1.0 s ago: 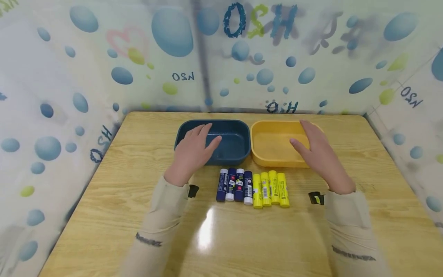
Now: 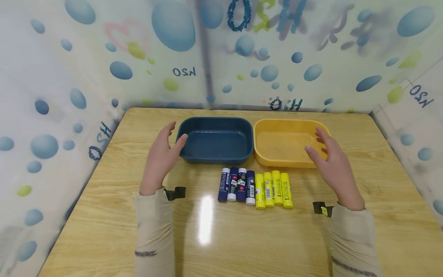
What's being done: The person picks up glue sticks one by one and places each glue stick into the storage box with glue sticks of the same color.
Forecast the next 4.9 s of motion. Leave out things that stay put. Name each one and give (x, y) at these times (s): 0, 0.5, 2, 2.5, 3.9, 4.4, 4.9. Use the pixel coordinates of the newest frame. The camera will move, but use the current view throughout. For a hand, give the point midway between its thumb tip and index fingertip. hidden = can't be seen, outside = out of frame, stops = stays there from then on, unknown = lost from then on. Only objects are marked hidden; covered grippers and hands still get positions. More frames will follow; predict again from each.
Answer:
left hand: (177, 128) (177, 131) (176, 140) stops
right hand: (307, 137) (299, 146) (283, 178) (281, 181) (283, 175) (283, 179) (285, 178)

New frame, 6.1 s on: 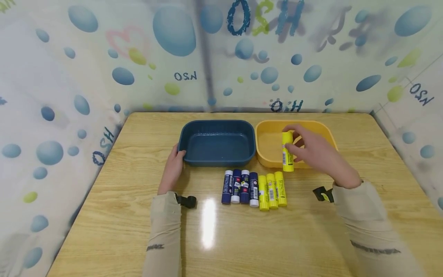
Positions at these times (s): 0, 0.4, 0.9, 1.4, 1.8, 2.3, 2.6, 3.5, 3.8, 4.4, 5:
yellow glue stick: (288, 152) (283, 136) (280, 131) (275, 136) (274, 142) (271, 146) (269, 148) (268, 151) stops
right hand: (280, 140) (275, 124) (272, 121) (264, 128) (262, 134) (259, 138) (258, 142) (259, 146) (258, 146) (260, 144) (256, 133)

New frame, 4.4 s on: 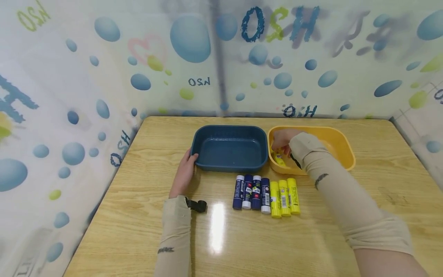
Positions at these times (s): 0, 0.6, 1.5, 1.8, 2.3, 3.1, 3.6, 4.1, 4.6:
right hand: (272, 149) (269, 138) (279, 148) (284, 157) (292, 158) (291, 172) (290, 179) (292, 183) (290, 183)

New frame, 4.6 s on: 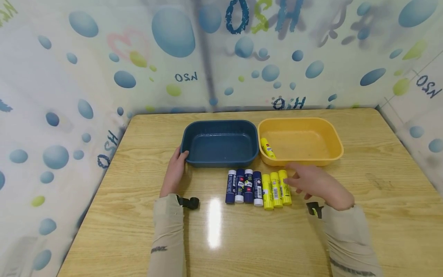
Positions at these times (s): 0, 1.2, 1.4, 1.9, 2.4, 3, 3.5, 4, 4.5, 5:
yellow glue stick: (285, 187) (285, 188) (285, 187) (287, 186) (288, 188) (290, 188) (291, 181) (291, 173) (299, 160) (297, 142)
right hand: (280, 176) (278, 178) (278, 177) (279, 176) (278, 177) (279, 178) (280, 172) (282, 163) (293, 150) (290, 134)

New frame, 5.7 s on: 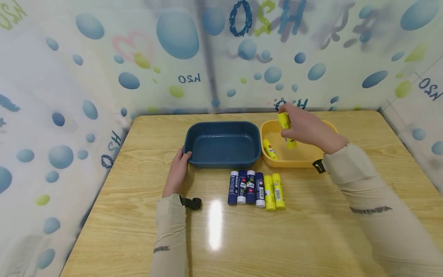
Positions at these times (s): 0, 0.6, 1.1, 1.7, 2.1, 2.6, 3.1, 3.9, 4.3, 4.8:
yellow glue stick: (287, 130) (284, 133) (281, 141) (277, 146) stops
right hand: (279, 123) (274, 128) (269, 137) (266, 140) (265, 142) (267, 142) (268, 143) (264, 136) (264, 134) (267, 128)

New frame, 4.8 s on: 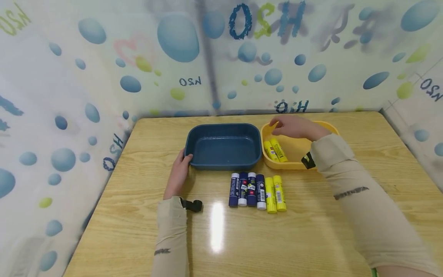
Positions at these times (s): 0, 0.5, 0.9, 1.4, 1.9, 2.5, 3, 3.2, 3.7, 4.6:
right hand: (268, 130) (275, 127) (280, 137) (287, 150) (289, 153) (284, 166) (281, 179) (279, 181) (277, 182) (274, 182)

